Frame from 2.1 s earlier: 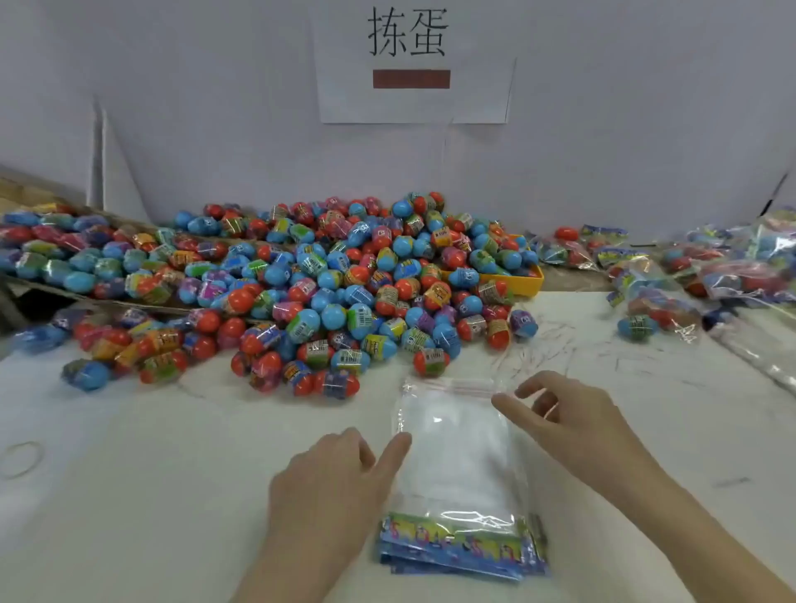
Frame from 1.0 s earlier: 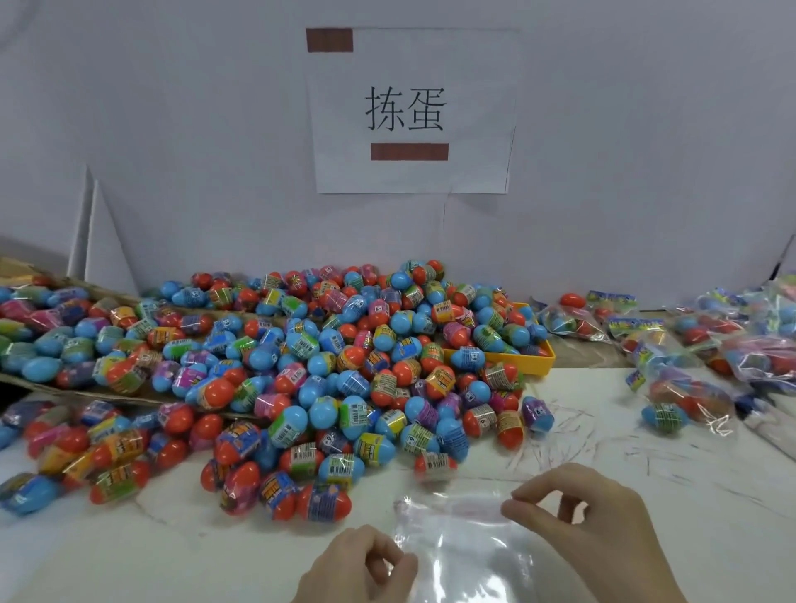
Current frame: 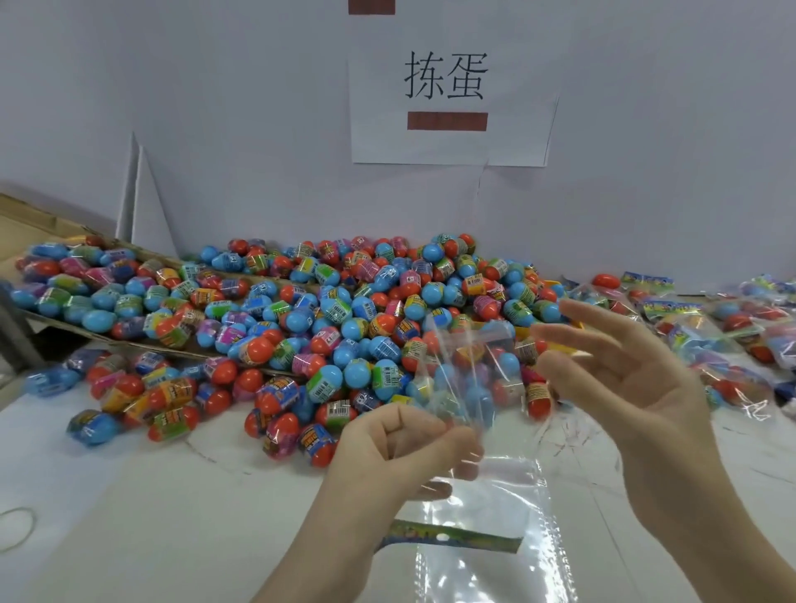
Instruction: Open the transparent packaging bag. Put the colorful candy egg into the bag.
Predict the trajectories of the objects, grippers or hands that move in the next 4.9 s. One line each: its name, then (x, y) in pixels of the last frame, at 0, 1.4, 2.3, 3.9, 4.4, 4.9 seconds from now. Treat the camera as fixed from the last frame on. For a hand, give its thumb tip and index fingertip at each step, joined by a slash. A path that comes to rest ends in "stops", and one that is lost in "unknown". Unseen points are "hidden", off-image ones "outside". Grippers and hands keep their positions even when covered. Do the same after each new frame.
clear plastic bag with colorful header: (458, 435) (357, 508) (405, 473) (417, 481) (422, 502) (417, 515)
red candy egg with green label: hidden (463, 428) (452, 391) hidden (425, 489) (406, 547)
left hand: (481, 448)/(452, 436) (380, 478)/(360, 470) (449, 474)/(442, 424) (488, 478)/(476, 470) (471, 480)/(462, 473) (463, 541)/(462, 477)
right hand: (549, 363)/(544, 301) (436, 439)/(441, 406) (426, 440)/(416, 373) unknown

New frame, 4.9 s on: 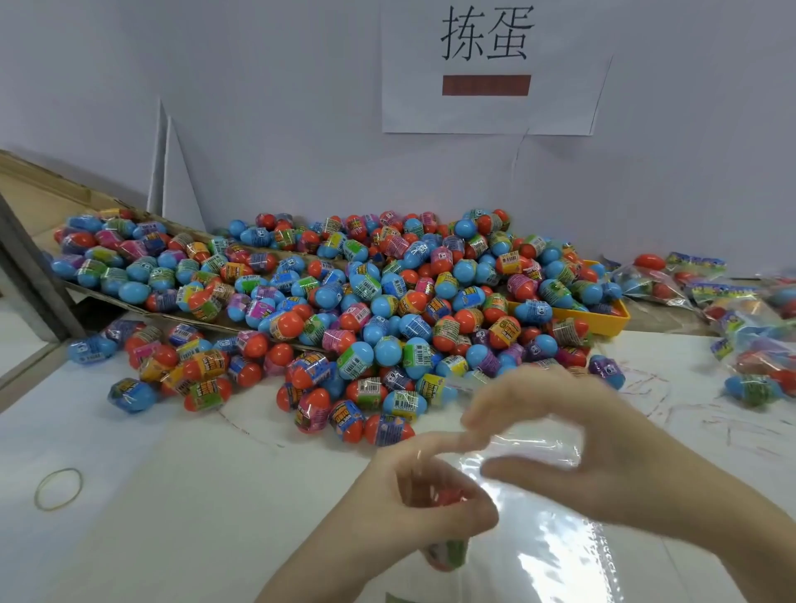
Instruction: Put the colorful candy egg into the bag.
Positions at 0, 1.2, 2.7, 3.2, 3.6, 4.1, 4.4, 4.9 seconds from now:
clear plastic bag with colorful header: (460, 497) (454, 451) (457, 491) (433, 504) (389, 492) (425, 454) (432, 464) (426, 462)
red candy egg with green label: (445, 528) (416, 465) (427, 516) (400, 530) (362, 520) (402, 500) (410, 510) (404, 510)
blue candy egg with green label: hidden (475, 363) (483, 479) (454, 498) (406, 468) (441, 447) (457, 465) (452, 462)
blue candy egg with yellow-green label: (435, 389) (435, 389) (435, 389) (435, 389) (437, 386) (440, 359) (445, 402) (408, 428)
left hand: (507, 526)/(504, 460) (484, 473)/(460, 409) (481, 487)/(489, 448) (438, 493)/(447, 463) (387, 471)/(396, 429) (426, 441)/(426, 392) (446, 453)/(451, 401) (438, 450)/(445, 408)
right hand: (462, 476)/(459, 444) (470, 387)/(435, 352) (457, 489)/(452, 484) (439, 360)/(417, 370) (423, 391)/(432, 374) (431, 383)/(396, 330) (422, 424)/(397, 365) (411, 394)/(408, 388)

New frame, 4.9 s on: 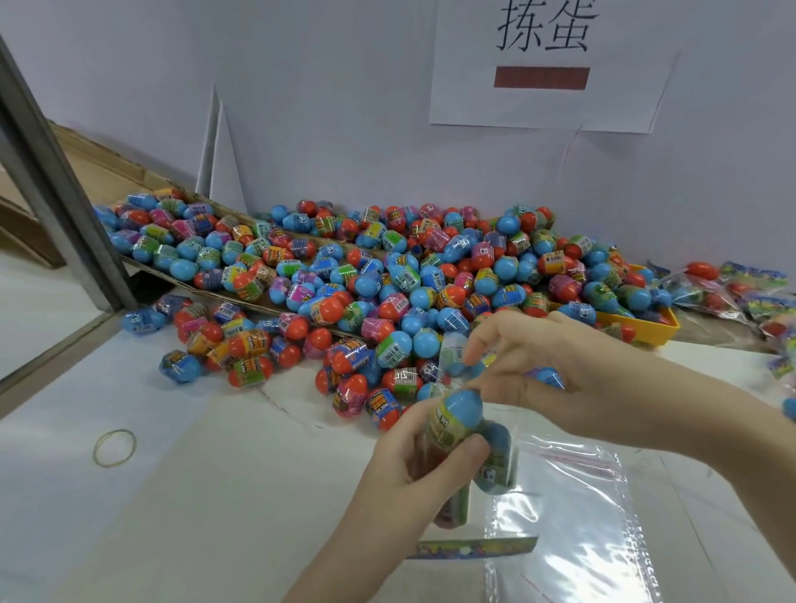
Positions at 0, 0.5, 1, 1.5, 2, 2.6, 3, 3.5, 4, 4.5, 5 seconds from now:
clear plastic bag with colorful header: (475, 454) (451, 476) (414, 480) (466, 460) (472, 469) (474, 481) (477, 470) (466, 430) (482, 429) (481, 419) (486, 423)
red candy egg with green label: (450, 500) (430, 516) (399, 513) (444, 514) (449, 518) (449, 531) (451, 520) (447, 480) (459, 479) (445, 464) (449, 478)
blue candy egg with green label: (494, 458) (471, 467) (430, 454) (485, 461) (497, 481) (504, 501) (503, 494) (493, 440) (511, 448) (504, 439) (502, 452)
blue candy egg with yellow-green label: (454, 419) (423, 451) (393, 449) (440, 448) (442, 451) (448, 457) (444, 448) (431, 413) (457, 436) (451, 415) (453, 424)
blue candy egg with yellow-green label: (442, 396) (442, 396) (445, 391) (484, 377) (500, 425) (504, 436) (495, 430) (482, 390) (495, 396) (497, 385) (499, 395)
left hand: (487, 443)/(496, 402) (458, 447)/(466, 417) (408, 423)/(424, 417) (495, 480)/(473, 406) (511, 476)/(487, 410) (503, 484)/(498, 415) (495, 467)/(494, 404) (478, 424)/(479, 370) (490, 505)/(484, 419) (476, 468)/(477, 427) (480, 469)/(482, 425)
right hand: (463, 385)/(459, 379) (498, 290)/(471, 310) (441, 401)/(437, 369) (476, 411)/(454, 347) (484, 398)/(426, 380) (482, 426)/(464, 416) (473, 395)/(430, 392) (470, 462)/(465, 378) (483, 487)/(460, 408) (474, 460)/(468, 386) (491, 426)/(480, 358)

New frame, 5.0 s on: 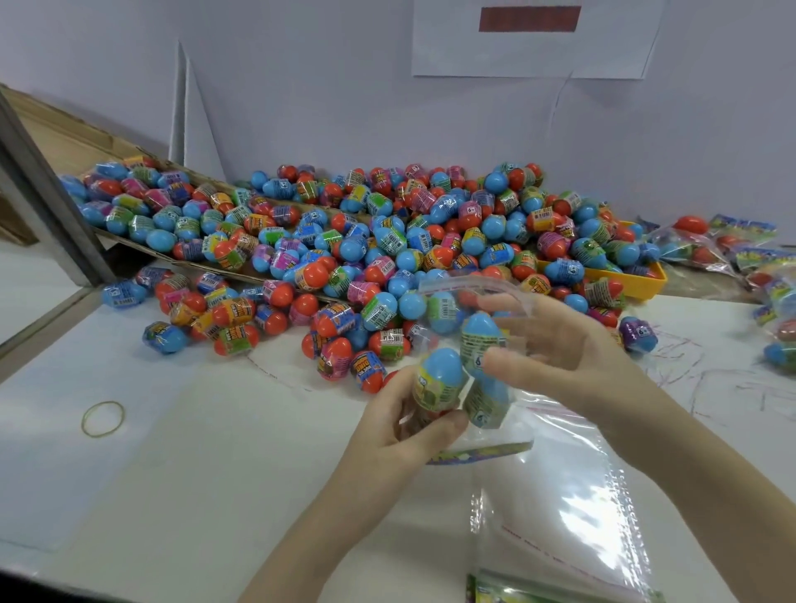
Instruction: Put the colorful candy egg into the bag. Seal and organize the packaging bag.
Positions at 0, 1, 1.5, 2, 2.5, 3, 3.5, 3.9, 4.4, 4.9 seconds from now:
clear plastic bag with colorful header: (470, 375) (473, 403) (465, 416) (471, 410) (461, 418) (458, 418) (472, 427) (485, 433) (491, 431) (482, 433)
red candy egg with green label: (435, 430) (444, 458) (435, 464) (442, 449) (431, 459) (425, 455) hidden hidden hidden hidden
blue candy egg with green label: (486, 402) (492, 425) (481, 447) (489, 439) (477, 450) (469, 451) (477, 457) (483, 464) (483, 461) (488, 466)
blue candy egg with yellow-green label: (439, 379) (446, 393) (436, 400) (447, 396) (441, 414) (443, 415) (458, 420) (466, 422) (469, 422) (464, 427)
blue candy egg with yellow-green label: (481, 344) (498, 373) (486, 382) (489, 374) (491, 405) (490, 412) (502, 423) (511, 428) (514, 426) (514, 433)
left hand: (466, 420)/(467, 379) (513, 411)/(488, 373) (484, 436)/(471, 381) (459, 387)/(476, 373) (445, 361)/(474, 372) (430, 346)/(452, 337) (456, 347)/(482, 348) (457, 344)/(472, 370) (468, 346)/(495, 354) (454, 355)/(479, 342)
right hand: (474, 375)/(464, 312) (477, 388)/(460, 326) (448, 401)/(449, 325) (486, 378)/(455, 343) (474, 376)/(474, 322) (475, 330)/(468, 312) (477, 321)/(454, 323) (476, 319)/(488, 349) (475, 305)/(489, 335) (466, 334)/(459, 324)

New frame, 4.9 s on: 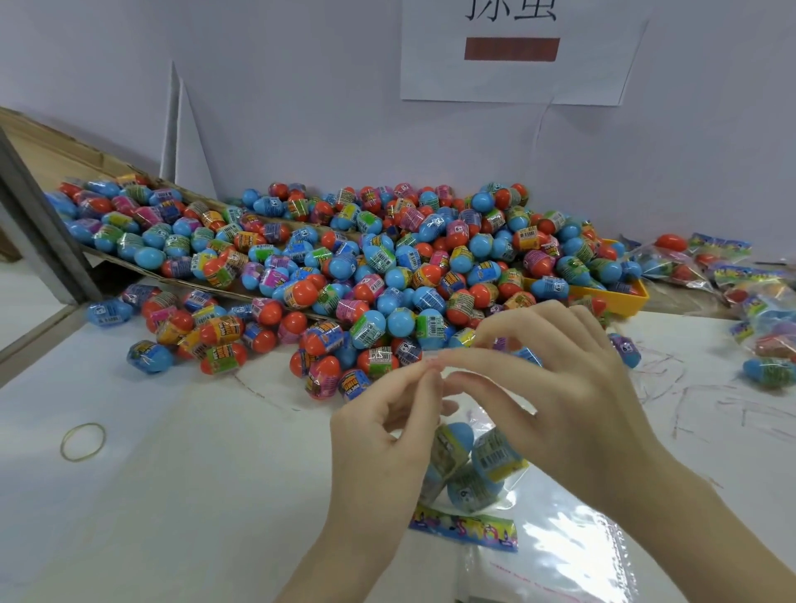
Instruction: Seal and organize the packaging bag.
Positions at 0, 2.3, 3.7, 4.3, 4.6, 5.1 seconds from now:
clear plastic bag with colorful header: (468, 454) hidden (449, 456) (442, 475) (443, 488) (434, 507)
red candy egg with green label: hidden hidden (419, 480) (411, 494) (413, 506) (402, 528)
blue candy egg with green label: (474, 487) hidden (465, 472) (459, 485) (459, 494) (451, 517)
blue candy egg with yellow-green label: (450, 448) hidden (427, 435) (421, 444) (418, 454) (412, 474)
blue candy egg with yellow-green label: (499, 454) hidden (474, 422) (468, 432) (467, 437) (460, 457)

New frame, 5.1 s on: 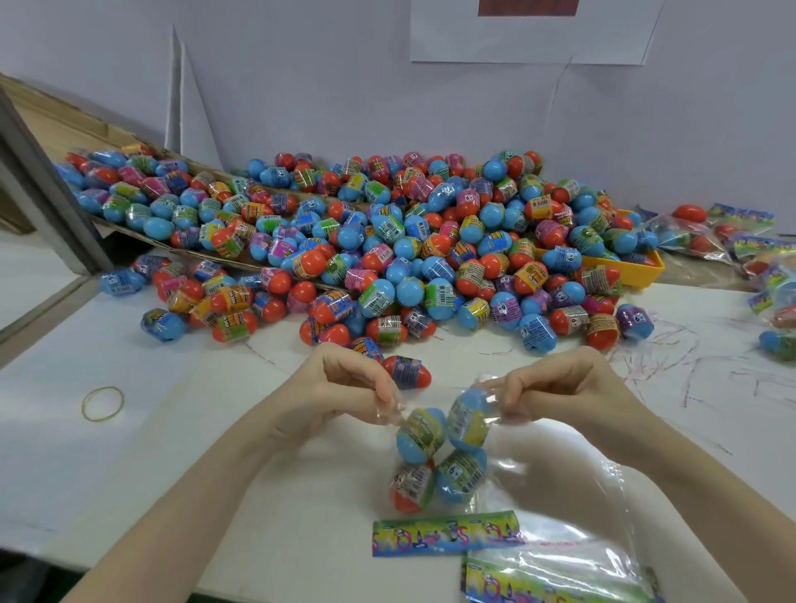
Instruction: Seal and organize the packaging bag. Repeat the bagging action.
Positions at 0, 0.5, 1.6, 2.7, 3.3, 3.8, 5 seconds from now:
clear plastic bag with colorful header: (550, 495) (550, 495) (550, 495) (550, 495) (541, 481) (548, 434) (524, 311)
left hand: (390, 418)/(395, 409) (419, 429)/(409, 406) (437, 452)/(432, 440) (523, 456)/(486, 391) (499, 423)/(522, 438) (524, 406)/(522, 399) (544, 341)/(508, 346)
right hand: (501, 410)/(499, 411) (497, 408)/(488, 420) (459, 476)/(433, 377) (588, 438)/(558, 369) (554, 384)/(556, 344) (548, 352)/(523, 312) (683, 335)/(606, 290)

